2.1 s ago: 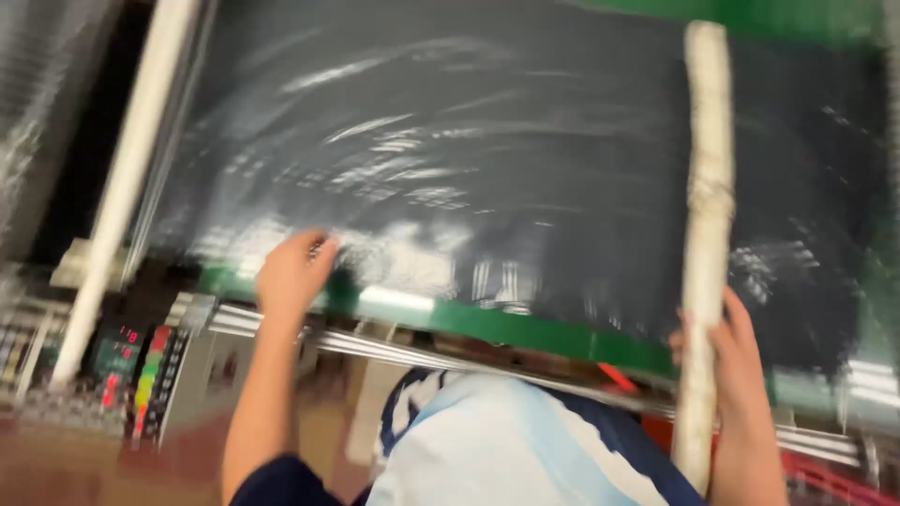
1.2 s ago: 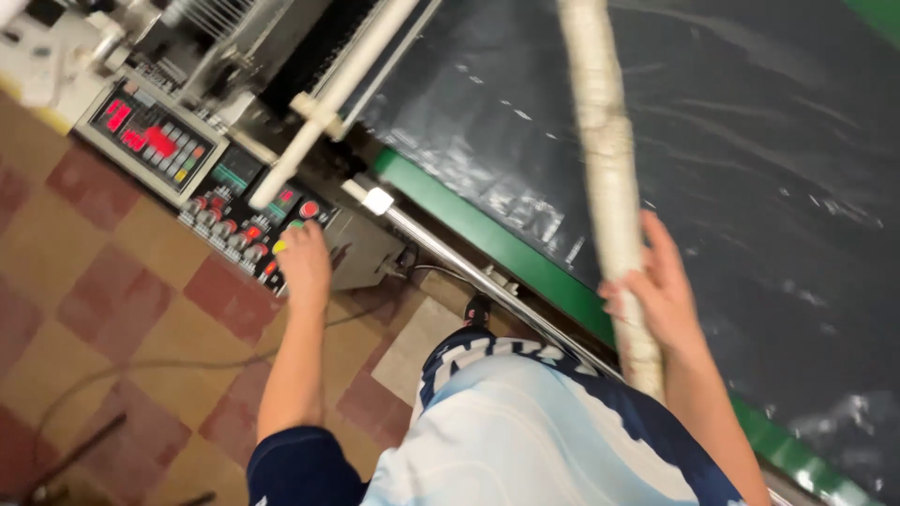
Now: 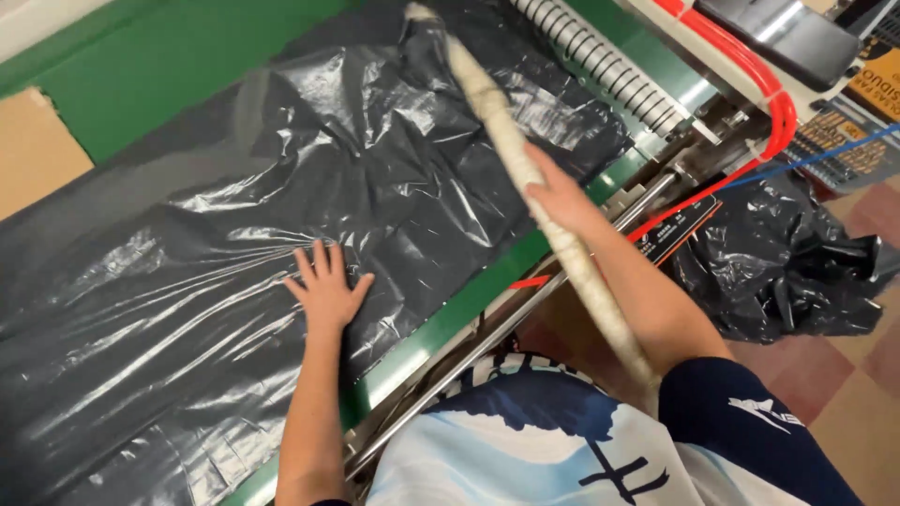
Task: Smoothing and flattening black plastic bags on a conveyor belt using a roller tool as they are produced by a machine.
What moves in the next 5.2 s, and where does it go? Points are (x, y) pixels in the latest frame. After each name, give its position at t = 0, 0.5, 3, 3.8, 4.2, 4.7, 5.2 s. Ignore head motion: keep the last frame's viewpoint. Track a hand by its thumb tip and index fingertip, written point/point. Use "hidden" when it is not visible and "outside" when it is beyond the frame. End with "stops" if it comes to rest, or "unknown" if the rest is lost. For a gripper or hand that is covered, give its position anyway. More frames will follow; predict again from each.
long white wrapped roller stick: (532, 186) (480, 174) (251, 375) (135, 480) (242, 357) (572, 127) (531, 157)
left hand: (370, 276)/(335, 247) (408, 277)/(383, 243) (109, 434)/(103, 421) outside/(65, 497) (117, 433)/(120, 414) (385, 277)/(346, 251) (440, 302)/(411, 261)
right hand: (528, 189)/(527, 143) (509, 235)/(493, 182) (452, 344)/(403, 316) (287, 442)/(234, 436) (313, 353)/(278, 338) (569, 121)/(561, 94) (542, 166)/(526, 139)

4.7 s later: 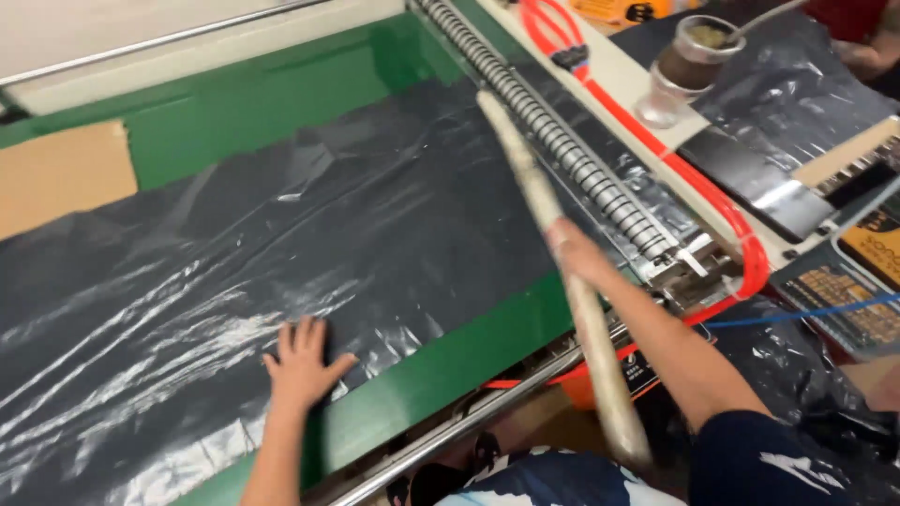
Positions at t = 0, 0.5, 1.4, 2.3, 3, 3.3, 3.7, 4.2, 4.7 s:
long white wrapped roller stick: (565, 253) (513, 274) outside (475, 322) (537, 245) (467, 237) (156, 409) (564, 282) (549, 311)
black plastic bag: hidden hidden hidden (248, 294) (281, 263) (281, 270) (382, 258) hidden hidden
left hand: (348, 361)/(319, 327) (398, 401)/(380, 351) outside (181, 336)/(146, 323) (471, 300)/(475, 291) (504, 257)/(500, 256) (436, 465)/(453, 431) (323, 328)/(298, 293) (352, 348)/(331, 299)
right hand: (563, 248)/(559, 222) (521, 285)/(513, 256) outside/(147, 487) (452, 290)/(456, 275) (547, 289)/(544, 240) (512, 338)/(497, 281) (268, 435)/(220, 402) (559, 332)/(558, 287) (548, 355)/(552, 310)

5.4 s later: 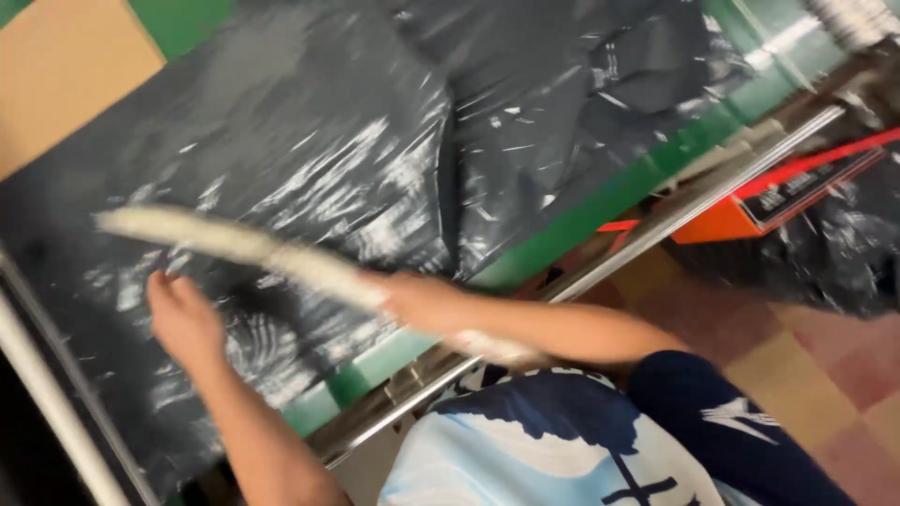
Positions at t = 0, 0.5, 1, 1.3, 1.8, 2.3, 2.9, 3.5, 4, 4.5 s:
long white wrapped roller stick: (330, 275) (583, 165) (623, 180) (222, 324) (568, 228) (689, 204) (725, 33) (494, 193) (634, 121) (685, 94)
black plastic bag: hidden hidden hidden hidden (258, 195) (318, 164) (365, 152) outside hidden hidden
left hand: (181, 281)/(165, 272) (346, 174)/(299, 155) (308, 179)/(268, 160) outside (253, 223)/(221, 207) (443, 177)/(431, 163) (578, 114)/(574, 116) (285, 311)/(297, 275) (401, 167)/(355, 145) (395, 167)/(352, 145)
right hand: (391, 302)/(364, 270) (606, 227)/(605, 149) (619, 126)/(629, 82) (357, 317)/(322, 277) (535, 216)/(532, 167) (699, 231)/(699, 170) (790, 119)/(763, 49) (529, 222)/(508, 173) (650, 184)/(645, 126) (692, 81)/(699, 40)

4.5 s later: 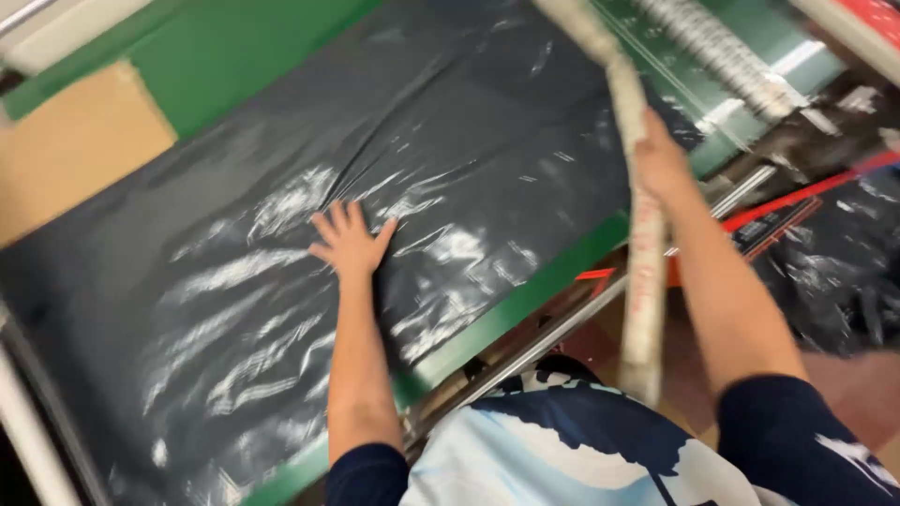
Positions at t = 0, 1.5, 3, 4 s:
long white wrapped roller stick: (640, 155) (663, 183) (574, 187) (491, 236)
left hand: (390, 221)/(350, 202) (418, 255)/(385, 223) (375, 236)/(334, 214) (221, 303)/(191, 298)
right hand: (643, 144)/(646, 112) (659, 165)/(666, 134) (583, 188)/(578, 158) (527, 273)/(508, 244)

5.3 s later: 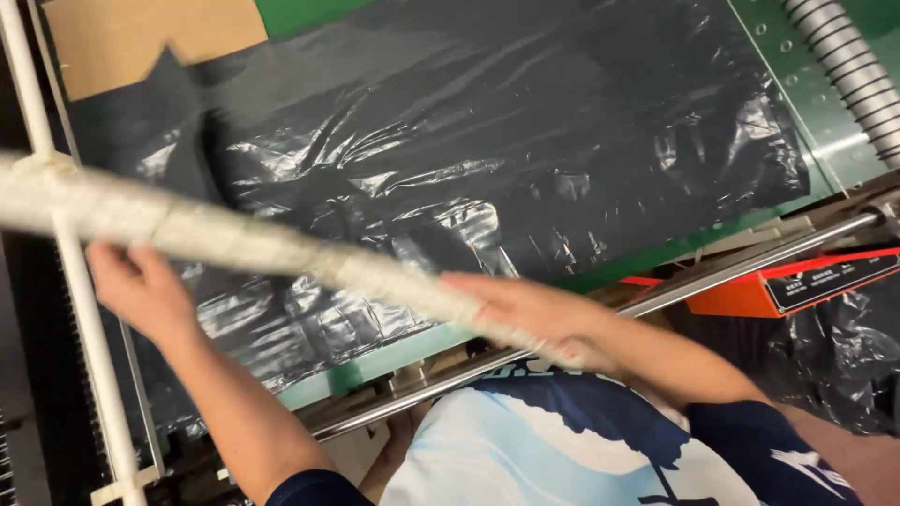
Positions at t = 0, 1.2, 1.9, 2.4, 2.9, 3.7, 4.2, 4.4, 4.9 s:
long white wrapped roller stick: (316, 263) (691, 174) (333, 254) (457, 224) (464, 233) (190, 348) (315, 249) (599, 230) (763, 186)
black plastic bag: hidden hidden hidden hidden hidden hidden (186, 233) (295, 166) (411, 160)
left hand: (140, 243)/(130, 218) (429, 201)/(399, 163) (206, 252)/(196, 243) (337, 265)/(328, 247) (268, 265)/(253, 244) (91, 344)/(86, 328) (203, 270)/(198, 258) (313, 251)/(287, 233) (573, 244)/(587, 203)
right hand: (470, 309)/(447, 276) (695, 166)/(709, 131) (490, 318)/(455, 285) (514, 289)/(500, 249) (508, 293)/(501, 248) (333, 364)/(302, 340) (399, 286)/(385, 265) (594, 207)/(595, 172) (774, 198)/(777, 156)

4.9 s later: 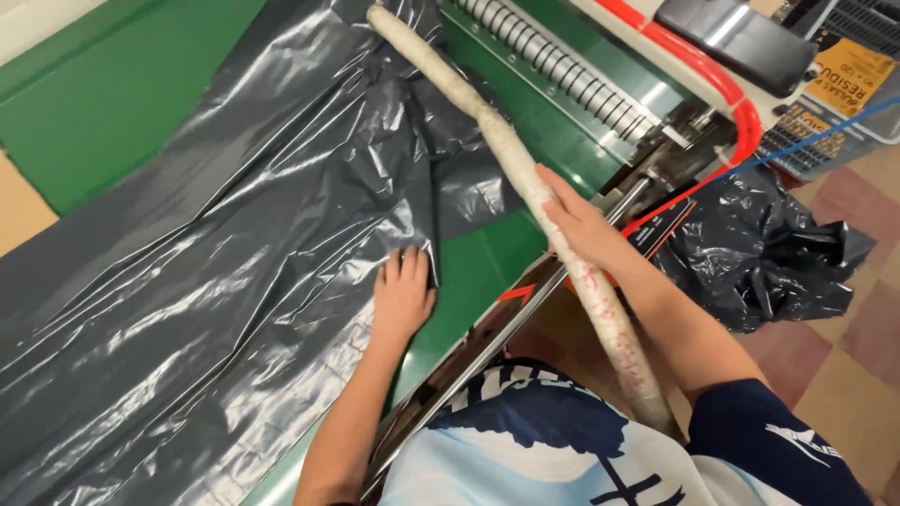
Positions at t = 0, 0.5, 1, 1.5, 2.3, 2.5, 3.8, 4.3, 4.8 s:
long white wrapped roller stick: (537, 197) (547, 166) (508, 167) outside (561, 251) (513, 251) (511, 262) (460, 256) (245, 354)
black plastic bag: (225, 288) (277, 274) (270, 289) (281, 294) hidden hidden hidden hidden hidden
left hand: (431, 293)/(424, 253) (481, 216)/(480, 212) (533, 242)/(525, 217) outside (267, 279)/(227, 265) (297, 280)/(255, 259) (210, 348)/(172, 339) (275, 300)/(232, 287) (55, 444)/(13, 426)
right hand: (547, 205)/(537, 168) (565, 180)/(545, 144) (512, 173)/(491, 145) (269, 501)/(209, 496) (566, 257)/(563, 218) (529, 286)/(514, 239) (489, 241)/(483, 204) (465, 267)/(453, 238) (312, 372)/(277, 338)

